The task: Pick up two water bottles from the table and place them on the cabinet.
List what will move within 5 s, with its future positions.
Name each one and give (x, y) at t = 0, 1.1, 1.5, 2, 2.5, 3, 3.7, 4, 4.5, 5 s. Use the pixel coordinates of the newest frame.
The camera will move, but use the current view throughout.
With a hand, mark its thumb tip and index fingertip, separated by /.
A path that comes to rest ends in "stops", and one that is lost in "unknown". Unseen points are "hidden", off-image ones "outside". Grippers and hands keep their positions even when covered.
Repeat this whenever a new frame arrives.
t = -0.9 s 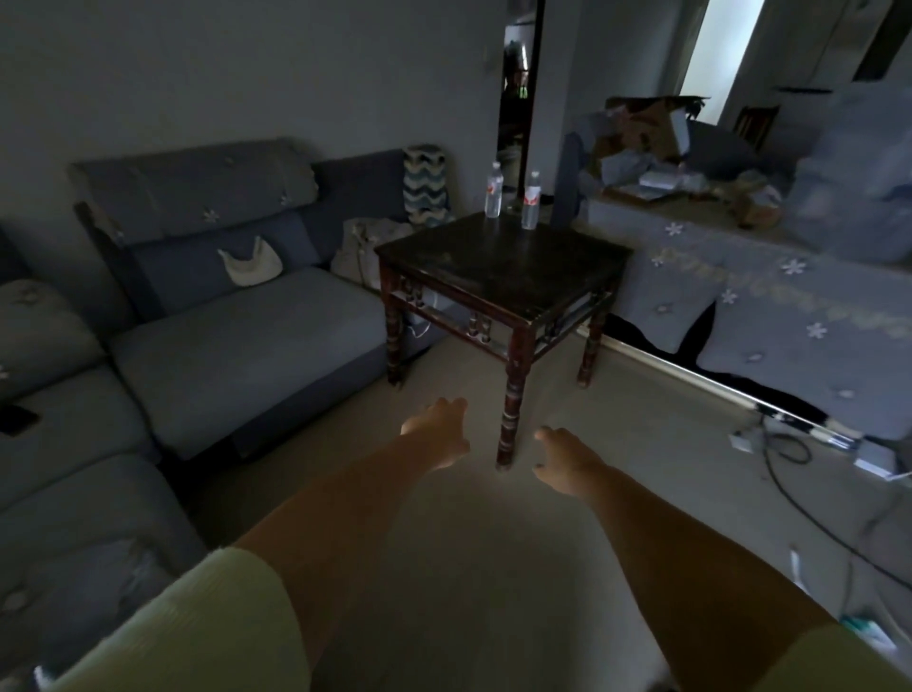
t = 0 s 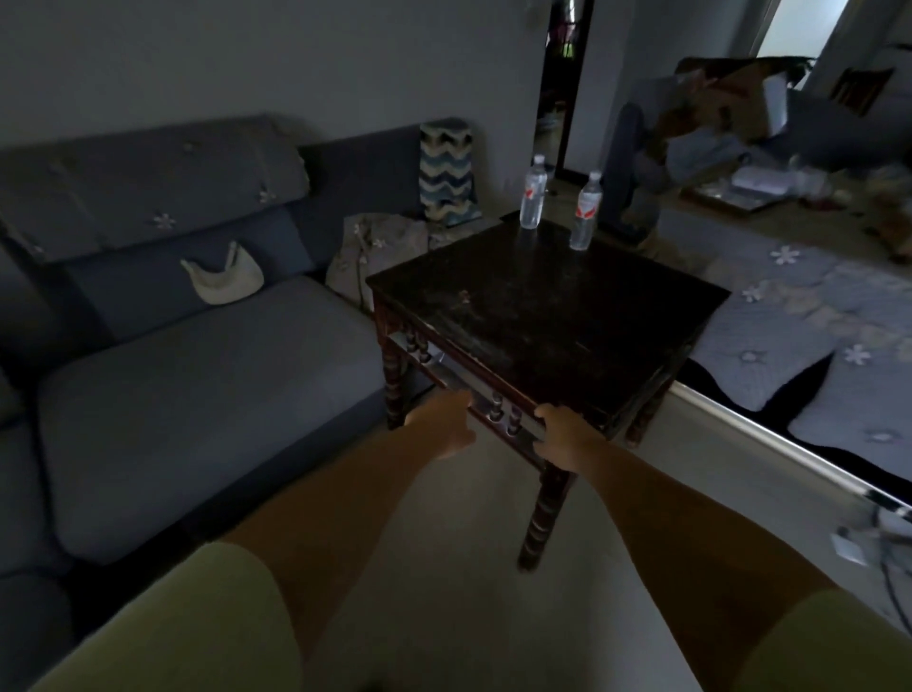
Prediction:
clear water bottle with red and white label: (533, 195) (533, 195) (533, 195) (533, 192) (539, 203) (532, 222) (583, 279) (612, 299) (667, 378) (701, 593)
clear water bottle with red and white label: (586, 214) (586, 214) (586, 214) (588, 213) (589, 213) (577, 234) (629, 305) (653, 335) (662, 440) outside
left hand: (470, 427)/(470, 391) (490, 246)/(489, 237) (521, 230)/(516, 227) (542, 206)/(523, 202) (545, 213)/(541, 211) (542, 228)/(531, 223) (585, 293)/(591, 286) (609, 312)/(621, 310) (650, 394)/(680, 401) (657, 615)/(729, 652)
right hand: (533, 442)/(537, 415) (538, 267)/(549, 258) (562, 247)/(575, 244) (567, 219)/(599, 220) (575, 219)/(596, 219) (564, 240)/(584, 240) (613, 305)/(642, 313) (642, 330)/(670, 346) (653, 426)/(684, 460) outside

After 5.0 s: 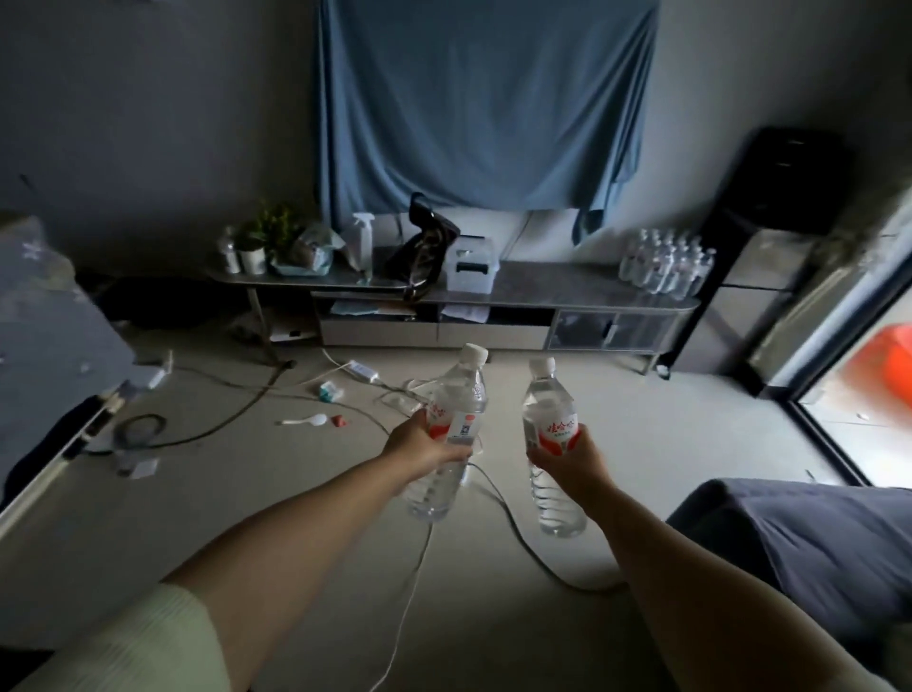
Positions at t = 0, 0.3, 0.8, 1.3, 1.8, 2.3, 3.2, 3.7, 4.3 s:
clear water bottle with red and white label: (449, 431) (502, 406) (548, 349) (607, 316) (646, 285) (675, 247) (707, 250) (692, 255) (681, 270)
clear water bottle with red and white label: (553, 445) (603, 429) (630, 380) (672, 343) (707, 305) (726, 264) (749, 249) (729, 256) (711, 273)
left hand: (477, 451)/(455, 422) (525, 428)/(505, 403) (563, 371)/(552, 358) (619, 336)/(609, 329) (656, 302)/(646, 300) (680, 265)/(674, 263) (714, 263)/(698, 267) (697, 269)/(683, 269) (684, 281)/(667, 279)
right hand: (525, 451)/(550, 436) (574, 431)/(595, 428) (606, 383)/(623, 390) (652, 345)/(668, 353) (689, 310)/(701, 316) (709, 271)/(720, 276) (735, 258)/(743, 263) (719, 266)/(725, 268) (699, 283)/(707, 284)

